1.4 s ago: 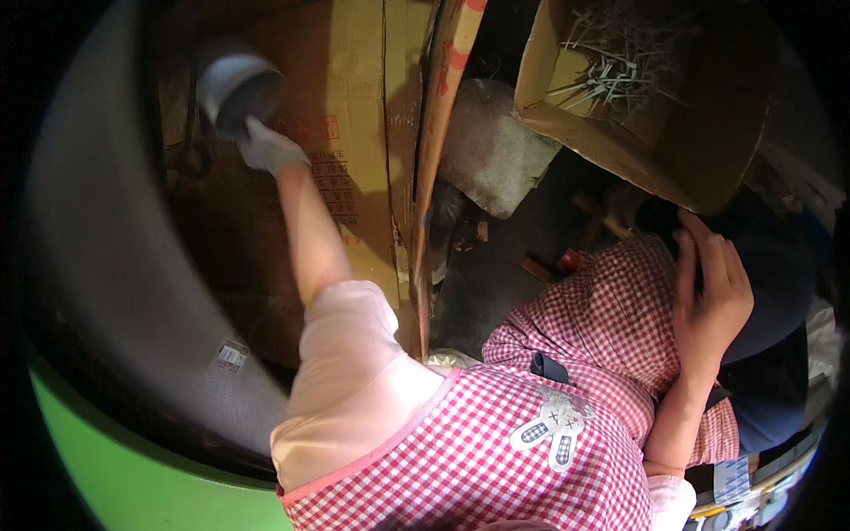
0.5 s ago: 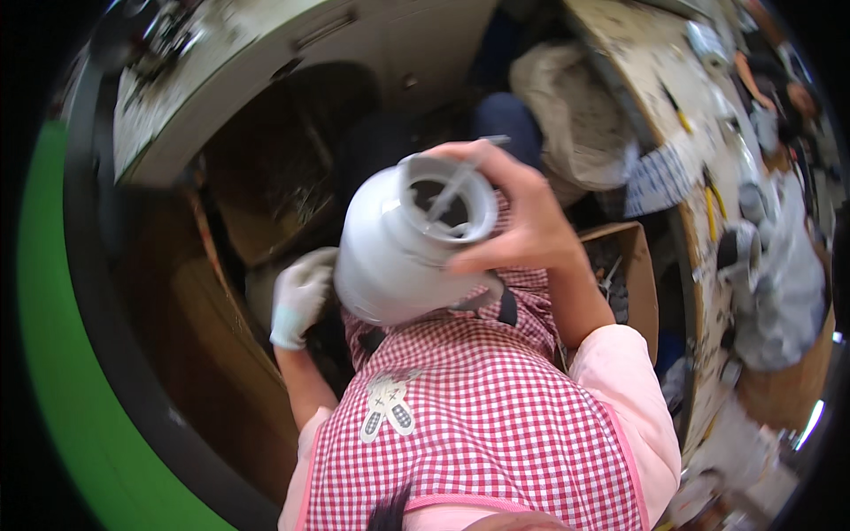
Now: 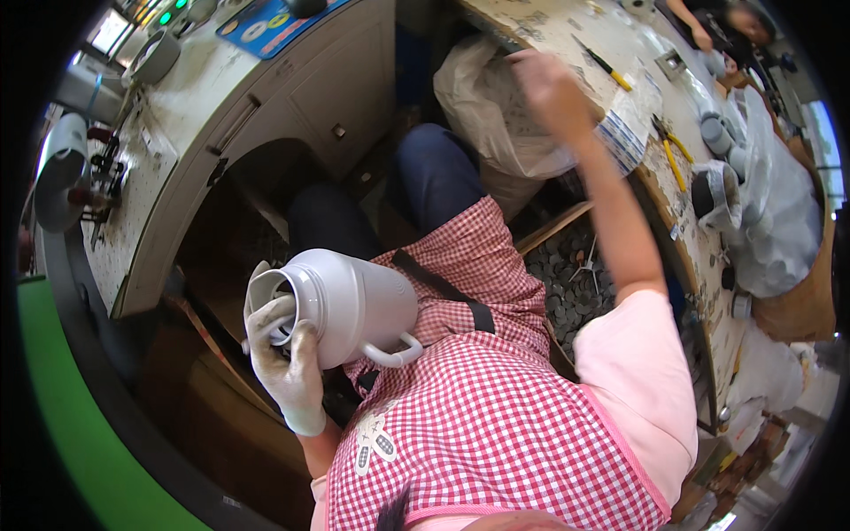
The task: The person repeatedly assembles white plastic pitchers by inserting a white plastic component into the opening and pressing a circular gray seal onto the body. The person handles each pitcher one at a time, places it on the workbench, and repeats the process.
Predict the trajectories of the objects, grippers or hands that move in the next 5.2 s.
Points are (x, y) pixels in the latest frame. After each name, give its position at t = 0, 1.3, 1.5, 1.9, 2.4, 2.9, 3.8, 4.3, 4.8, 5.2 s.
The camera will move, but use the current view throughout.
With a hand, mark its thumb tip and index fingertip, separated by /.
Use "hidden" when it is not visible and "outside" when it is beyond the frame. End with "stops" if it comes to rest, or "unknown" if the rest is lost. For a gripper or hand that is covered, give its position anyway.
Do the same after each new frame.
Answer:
white plastic pitcher: (343, 308) (293, 310) (287, 303) (285, 301) (241, 298) (210, 321) (263, 301) (281, 300) (231, 341) (273, 291)
yellow and black trimming knife: (604, 66) (350, 274) (342, 286) (397, 313) (348, 335) hidden hidden hidden hidden (645, 111)
white plastic ring: hidden hidden hidden hidden hidden hidden (516, 108) (425, 108) (458, 110) (347, 255)
thin white plastic sprue: hidden (385, 330) (363, 349) (339, 355) (277, 316) hidden hidden hidden hidden hidden
left hand: (305, 319)/(290, 296) (377, 320)/(353, 312) (365, 317)/(339, 321) (351, 314)/(324, 332) (300, 298)/(248, 299) (203, 324)/(199, 336) (322, 305)/(207, 271) (312, 281)/(225, 282) (291, 320)/(164, 323) (329, 297)/(208, 277)
right hand: (520, 81)/(520, 71) (363, 279)/(394, 271) (365, 284)/(405, 284) (363, 297)/(408, 319) (323, 305)/(339, 342) (628, 75)/(636, 81) (522, 121)/(534, 119) (443, 133)/(442, 116) (466, 135)/(460, 106) (393, 271)/(344, 253)

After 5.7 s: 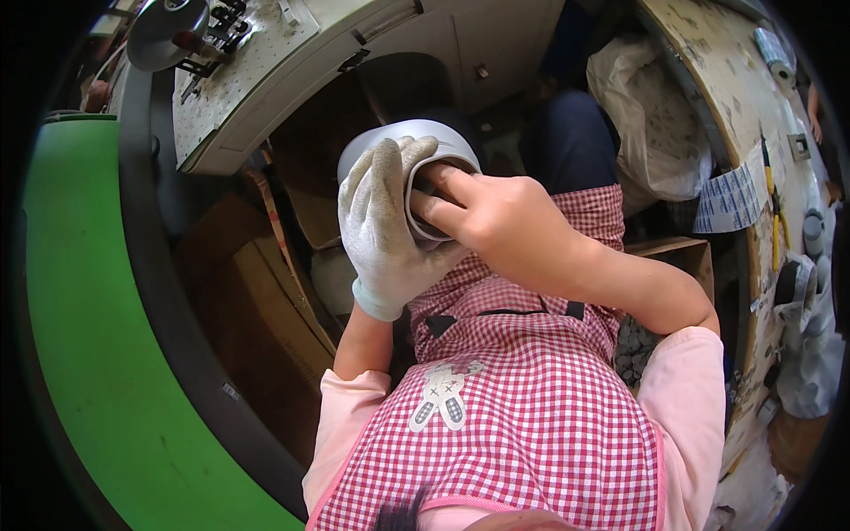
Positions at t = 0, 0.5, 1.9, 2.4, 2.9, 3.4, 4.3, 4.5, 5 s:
white plastic pitcher: (412, 166) (402, 164) (444, 161) (443, 195) (456, 185) (417, 198) (464, 160) (467, 153) (458, 148)
white plastic ring: (470, 160) (451, 163) hidden hidden hidden hidden hidden hidden hidden
left hand: (474, 224)/(402, 139) (467, 209)/(364, 127) (373, 209)/(405, 172) (413, 261)/(427, 209) (425, 256)/(439, 203) (381, 270)/(387, 230) (424, 206)/(443, 187) (430, 196)/(444, 177) (441, 208)/(460, 186)
right hand: (460, 222)/(436, 201) (469, 212)/(440, 175) (498, 51)/(495, 51) outside outside outside (647, 270)/(653, 268) (635, 267)/(645, 258) (637, 222)/(632, 194)

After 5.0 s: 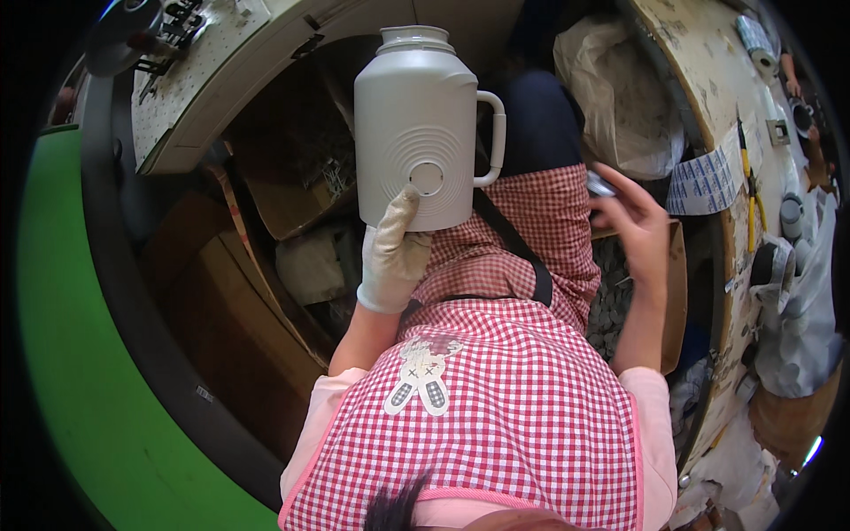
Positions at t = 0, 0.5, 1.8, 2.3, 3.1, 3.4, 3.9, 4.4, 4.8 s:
white plastic pitcher: (416, 133) (358, 129) (384, 143) (373, 144) (405, 132) (410, 133) (410, 135) (420, 144) (417, 156)
yellow and black trimming knife: (742, 149) (742, 149) (742, 149) (742, 149) (697, 167) (670, 178) (457, 189) (573, 148) (538, 134)
round gray seal: (599, 185) (395, 169) (402, 187) (385, 183) (378, 158) (404, 159) (398, 157) (398, 188) (374, 190)
left hand: (399, 196)/(419, 173) (383, 191)/(385, 161) (394, 200)/(397, 173) (388, 212)/(380, 183) (366, 173)/(377, 151) (397, 165)/(400, 143) (404, 183)/(394, 147) (405, 194)/(403, 163) (385, 184)/(369, 162)
right hand: (607, 204)/(601, 176) (407, 159)/(402, 150) (401, 175)/(443, 157) (389, 182)/(428, 149) (744, 130)/(747, 122) (662, 118)/(642, 103) (459, 203)/(438, 159) (556, 96)/(552, 63) (521, 122)/(528, 65)

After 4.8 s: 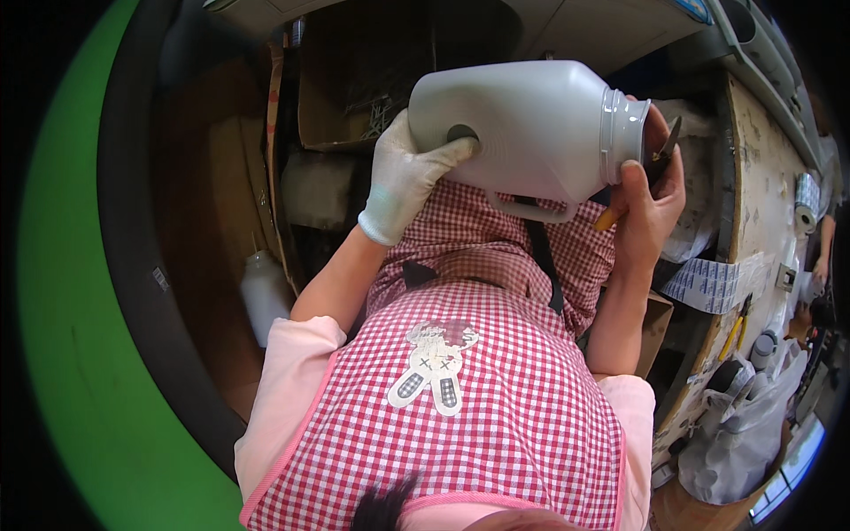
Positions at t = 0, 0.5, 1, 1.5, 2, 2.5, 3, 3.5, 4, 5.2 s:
white plastic pitcher: (521, 133) (533, 129) (508, 132) (516, 133) (545, 138) (534, 74) (592, 144) (145, 21) hidden hidden
yellow and black trimming knife: (640, 178) (642, 184) (543, 165) (609, 183) (661, 201) (681, 192) (742, 227) (765, 243) stops
round gray seal: (462, 139) (471, 135) (518, 135) (540, 143) (507, 150) (481, 82) (600, 206) (111, 67) hidden hidden
left hand: (480, 140)/(463, 112) (475, 149)/(477, 124) (497, 156)/(510, 142) (535, 169)/(539, 151) (500, 157)/(500, 139) (396, 101)/(419, 72) (496, 123)/(509, 117) (145, 107)/(153, 81) unknown
right hand: (633, 161)/(647, 117) (648, 127)/(647, 97) (546, 185)/(534, 142) (563, 206)/(550, 155) (699, 151)/(663, 129) (707, 124)/(650, 92) (764, 154)/(772, 158) (714, 21)/(704, 13) unknown

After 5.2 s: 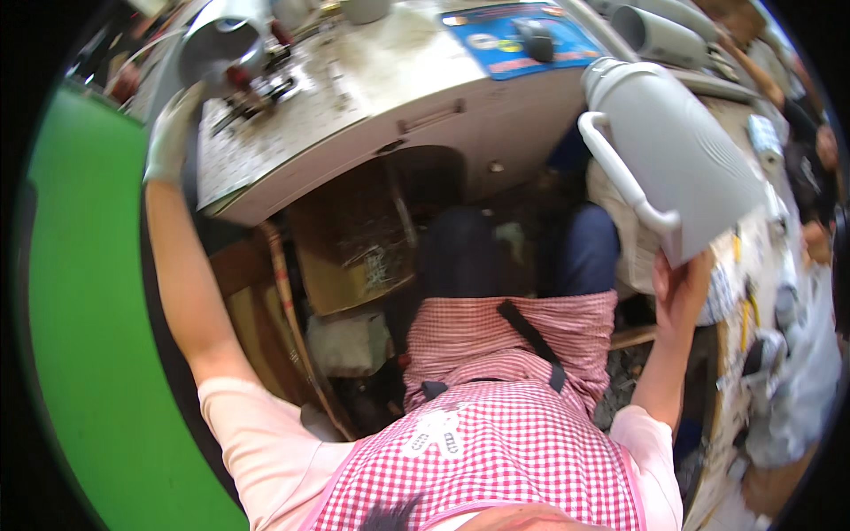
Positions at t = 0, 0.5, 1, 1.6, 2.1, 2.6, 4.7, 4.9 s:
white plastic pitcher: (671, 153) (662, 33) (651, 37) (656, 46) (659, 53) (647, 26) hidden hidden
white plastic pitcher: (319, 425) (319, 425) (319, 425) (319, 425) (319, 425) (319, 425) (437, 324) (400, 340)
yellow and black trimming knife: (737, 246) (737, 246) (737, 246) (737, 246) (737, 246) (737, 246) (737, 246) (733, 220)
thin white plastic sprue: (297, 395) (297, 395) (297, 395) (297, 395) (297, 395) (297, 395) hidden (310, 291)
left hand: (191, 92)/(194, 87) (469, 265)/(475, 253) (479, 278)/(486, 269) (479, 282)/(486, 275) (481, 283)/(490, 273) (486, 278)/(491, 266) (384, 294)/(390, 267) (336, 303)/(336, 285)
right hand: (700, 235)/(686, 228) (682, 49)/(677, 53) (659, 44)/(671, 54) (620, 20)/(628, 7) (677, 45)/(682, 39) (579, 178)/(574, 158) (731, 218)/(738, 222) (733, 216)/(739, 226)

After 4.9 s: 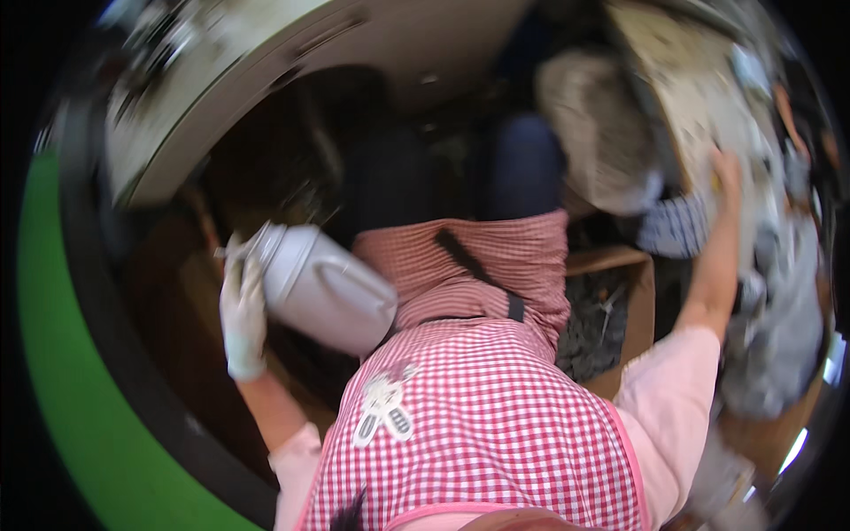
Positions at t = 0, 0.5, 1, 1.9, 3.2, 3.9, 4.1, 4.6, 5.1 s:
white plastic pitcher: (323, 288) (300, 291) (337, 282) (326, 254) (295, 250) (325, 248) (345, 268) (355, 257) (359, 267)
yellow and black trimming knife: (715, 149) (416, 278) (361, 281) (434, 310) (713, 190) stops
white plastic ring: hidden hidden hidden hidden hidden (594, 139) (504, 192) (373, 270) hidden
thin white plastic sprue: (228, 251) (283, 353) (335, 325) (358, 320) hidden hidden hidden hidden hidden
left hand: (253, 259)/(253, 238) (349, 327)/(299, 313) (384, 319)/(348, 296) (393, 279)/(360, 281) (238, 284)/(173, 249) (384, 274)/(250, 209) (403, 280)/(291, 209) (418, 292)/(343, 229) (436, 304)/(353, 227)
right hand: (711, 144)/(718, 155) (552, 152)/(529, 149) (409, 262)/(403, 247) (408, 271)/(432, 304) (624, 139)/(628, 132) (581, 161)/(574, 150) (485, 240)/(466, 204) (409, 300)/(380, 277) (430, 313)/(413, 288)

